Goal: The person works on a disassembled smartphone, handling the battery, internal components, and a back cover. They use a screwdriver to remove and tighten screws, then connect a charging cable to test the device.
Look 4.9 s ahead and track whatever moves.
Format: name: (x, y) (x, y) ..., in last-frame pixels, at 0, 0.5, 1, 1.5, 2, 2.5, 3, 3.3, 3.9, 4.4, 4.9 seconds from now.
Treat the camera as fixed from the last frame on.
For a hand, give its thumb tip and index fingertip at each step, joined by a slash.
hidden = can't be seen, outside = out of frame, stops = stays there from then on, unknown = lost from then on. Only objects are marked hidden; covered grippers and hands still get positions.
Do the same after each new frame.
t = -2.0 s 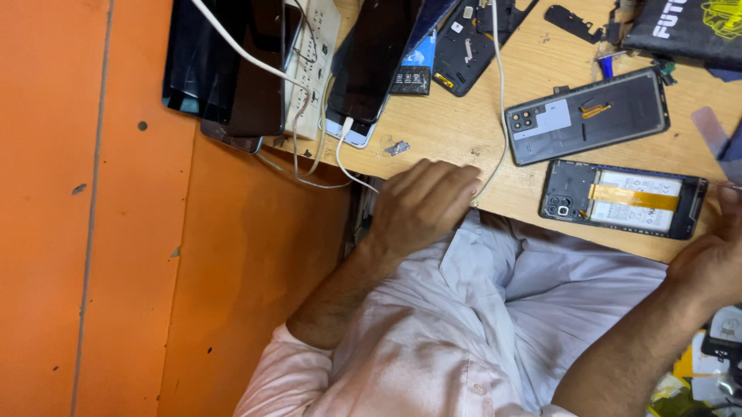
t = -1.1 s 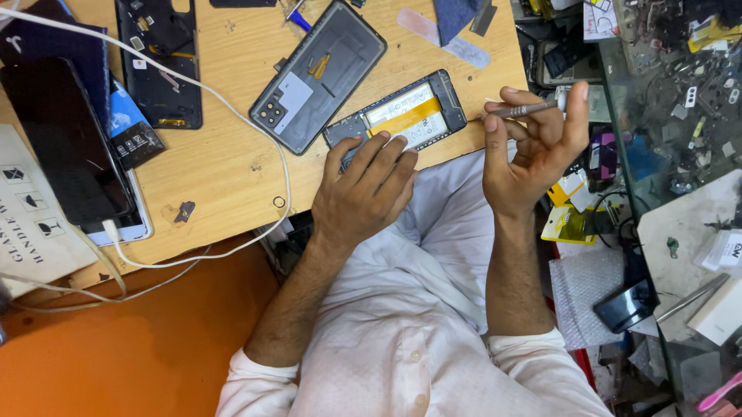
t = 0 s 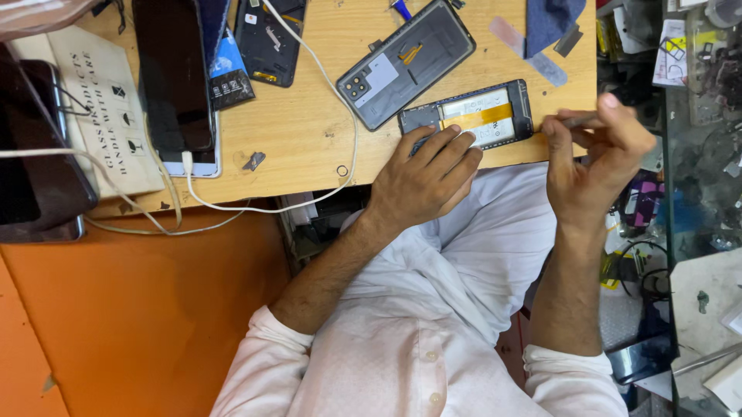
opened smartphone with exposed battery: (466, 120) (465, 123) (458, 125) (454, 120) (443, 113) stops
silver precision screwdriver: (577, 120) (568, 129) (552, 131) (496, 26) (388, 21) stops
small orange flex cable: (410, 53) (410, 53) (410, 53) (410, 53) hidden hidden hidden (423, 23) (398, 73) (387, 94) (391, 60)
left hand: (472, 171)/(473, 152) (468, 174)/(470, 154) (465, 174)/(467, 152) (431, 152)/(426, 137) (318, 88)/(312, 81) (311, 86)/(306, 83) (323, 90)/(318, 86) (353, 95)/(342, 82) (377, 94)/(362, 82) (369, 102)/(358, 84) (362, 92)/(341, 70)
right hand: (545, 123)/(605, 102) (546, 121)/(600, 99) (535, 116)/(592, 91) (524, 41)/(532, 18) (393, 28)/(388, 26) (372, 10)/(375, 5) (387, 1)/outside (402, 13)/(396, 3) (400, 67)/(401, 59) (386, 88)/(385, 71) (386, 50)/(387, 34)

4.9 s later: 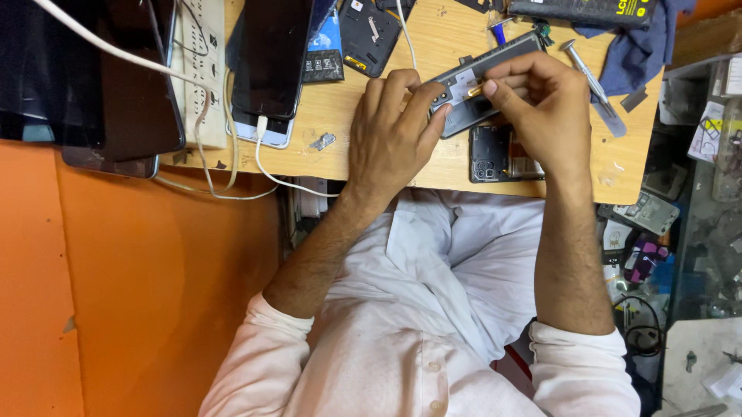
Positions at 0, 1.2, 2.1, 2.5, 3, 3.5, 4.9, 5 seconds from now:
dark grey phone back cover: (485, 85) (481, 88) (479, 89) (485, 81) (484, 83) (488, 75) (476, 97) (475, 98)
left hand: (448, 113)/(439, 89) (461, 133)/(431, 71) (457, 133)/(428, 71) (457, 132)/(426, 69) (447, 109)/(432, 72) (444, 109)/(443, 91) (455, 141)/(424, 75) (454, 141)/(424, 75)
right hand: (481, 82)/(486, 69) (479, 55)/(478, 53) (471, 60)/(472, 50) (495, 91)/(508, 80) (466, 88)/(476, 83) (460, 107)/(461, 95) (458, 77)/(453, 62) (459, 77)/(457, 66)

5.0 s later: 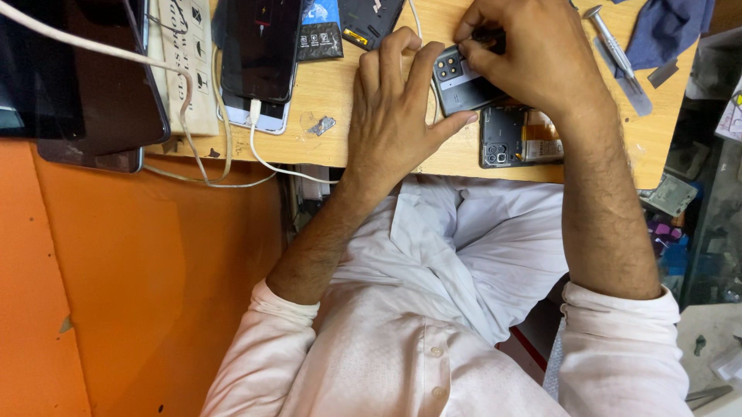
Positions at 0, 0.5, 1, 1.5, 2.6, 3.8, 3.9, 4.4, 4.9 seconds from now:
opened smartphone with exposed battery: (538, 136) (538, 136) (543, 165) (552, 145) (635, 93) (643, 88) (648, 90) (655, 93) (648, 94)
dark grey phone back cover: (493, 72) (505, 66) (508, 75) (511, 81) (515, 102) (527, 100) stops
left hand: (468, 121)/(437, 47) (465, 121)/(437, 47) (463, 125)/(443, 55) (462, 128)/(446, 59) (465, 133)/(461, 61) (511, 63)/(505, 57) (514, 65)/(506, 59) (511, 62)/(514, 53) (509, 58)/(513, 55)
right hand: (474, 49)/(473, 36) (548, 142)/(566, 105) (553, 194)/(561, 145) (584, 161)/(583, 145) (685, 132)/(595, 77) (659, 104)/(639, 57) (662, 105)/(641, 56) (669, 103)/(648, 48) (656, 107)/(643, 51)

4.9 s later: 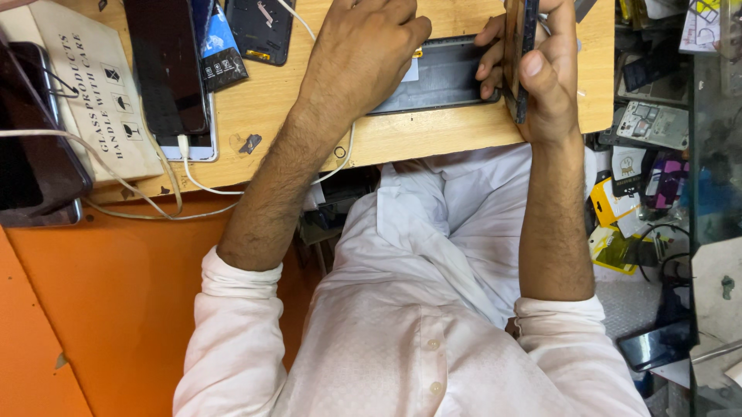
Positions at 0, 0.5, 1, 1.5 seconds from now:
left hand: (405, 42)/(408, 37) (419, 38)/(421, 30) (406, 44)/(416, 22) (409, 40)/(416, 14)

